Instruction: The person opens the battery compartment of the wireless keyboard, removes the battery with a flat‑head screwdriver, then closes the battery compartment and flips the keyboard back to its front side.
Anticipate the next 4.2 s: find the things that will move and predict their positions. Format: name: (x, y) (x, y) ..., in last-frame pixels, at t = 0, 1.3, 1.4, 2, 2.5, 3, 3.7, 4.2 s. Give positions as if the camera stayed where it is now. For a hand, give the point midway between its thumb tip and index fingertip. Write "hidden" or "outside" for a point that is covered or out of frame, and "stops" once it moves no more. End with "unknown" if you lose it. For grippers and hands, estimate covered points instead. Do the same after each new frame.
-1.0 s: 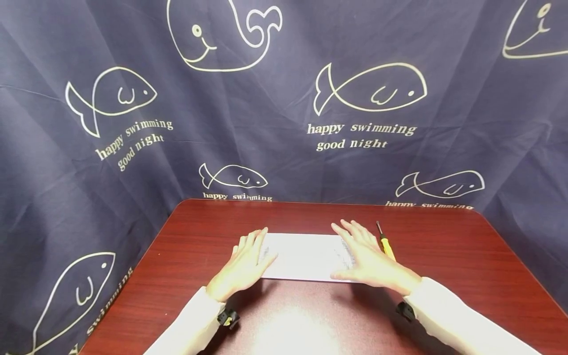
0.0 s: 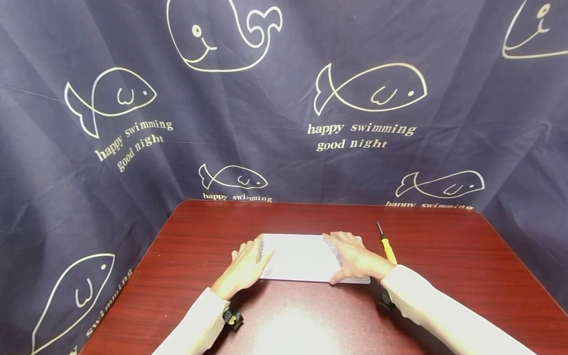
white wireless keyboard: (311, 258) (298, 240) (294, 237) (285, 228) (281, 229) (285, 228) (289, 228) (293, 228)
left hand: (273, 243) (258, 208) (255, 204) (259, 193) (267, 196) (276, 199) (282, 200) (289, 204)
right hand: (332, 259) (324, 250) (321, 249) (303, 248) (295, 250) (301, 226) (304, 215) (309, 206)

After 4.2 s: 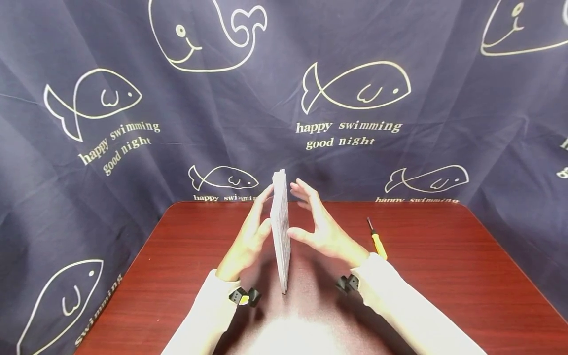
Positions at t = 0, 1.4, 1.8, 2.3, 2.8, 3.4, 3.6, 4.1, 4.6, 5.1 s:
white wireless keyboard: (280, 227) (301, 228) (309, 230) (314, 232) (310, 236) (314, 242) (314, 243) (308, 251) (305, 258) (305, 262)
left hand: (277, 203) (297, 227) (291, 232) (283, 240) (282, 243) (279, 241) (277, 241) (267, 241) stops
right hand: (297, 205) (323, 194) (338, 198) (346, 200) (347, 211) (359, 223) (362, 227) (363, 242) (361, 253) (357, 261)

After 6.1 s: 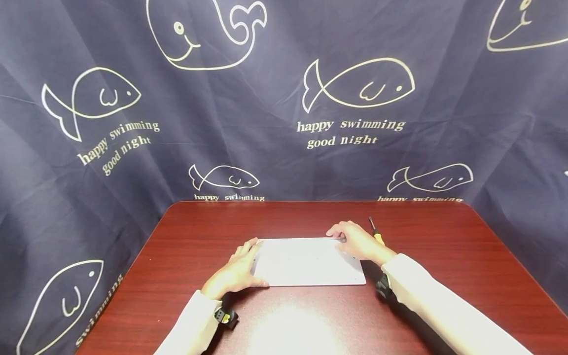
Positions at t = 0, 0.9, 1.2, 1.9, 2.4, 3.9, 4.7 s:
yellow-handled screwdriver: (378, 237) (378, 237) (378, 237) (378, 237) (378, 237) (374, 222) (343, 220)
right hand: (341, 242) (341, 240) (339, 235) (338, 230) (359, 229) (400, 220) (362, 214)

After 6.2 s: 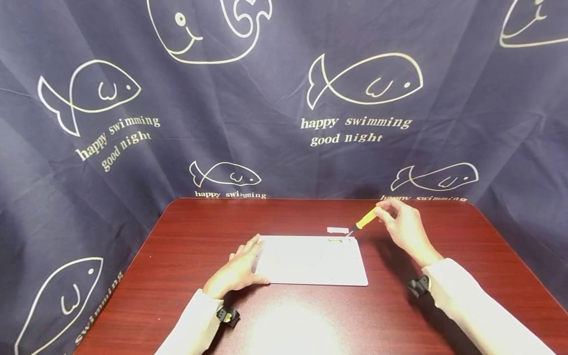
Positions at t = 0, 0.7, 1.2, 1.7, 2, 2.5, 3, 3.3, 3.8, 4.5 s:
yellow-handled screwdriver: (363, 221) (368, 225) (384, 221) (385, 243) stops
left hand: (272, 261) (272, 261) (272, 262) (271, 261) (271, 262) (272, 262) (272, 262) (272, 262) (286, 255) (334, 247)
right hand: (383, 209) (390, 212) (404, 222) (402, 257) (399, 260) (398, 256) (371, 252) (361, 261) stops

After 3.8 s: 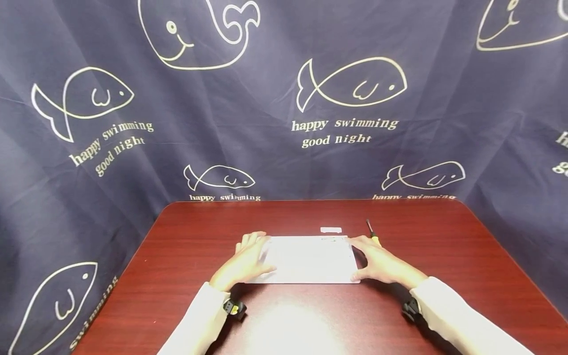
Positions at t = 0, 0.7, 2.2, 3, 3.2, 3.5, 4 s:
green battery: (329, 239) (329, 239) (331, 239) (326, 230) (317, 230) (290, 225) (261, 223)
left hand: (280, 255) (326, 246) (335, 241) (336, 230) (327, 224) (299, 218) (267, 216)

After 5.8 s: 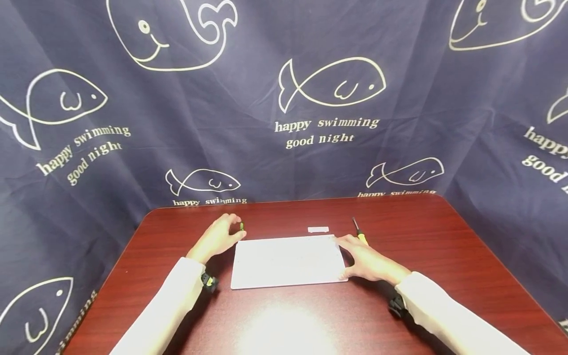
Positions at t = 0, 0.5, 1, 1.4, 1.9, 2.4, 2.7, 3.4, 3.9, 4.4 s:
left hand: (247, 229) (250, 259) (251, 265) stops
right hand: (342, 259) (342, 259) (342, 259) (341, 259) (336, 237) (324, 222) (323, 229) (323, 230) (324, 236) (325, 238)

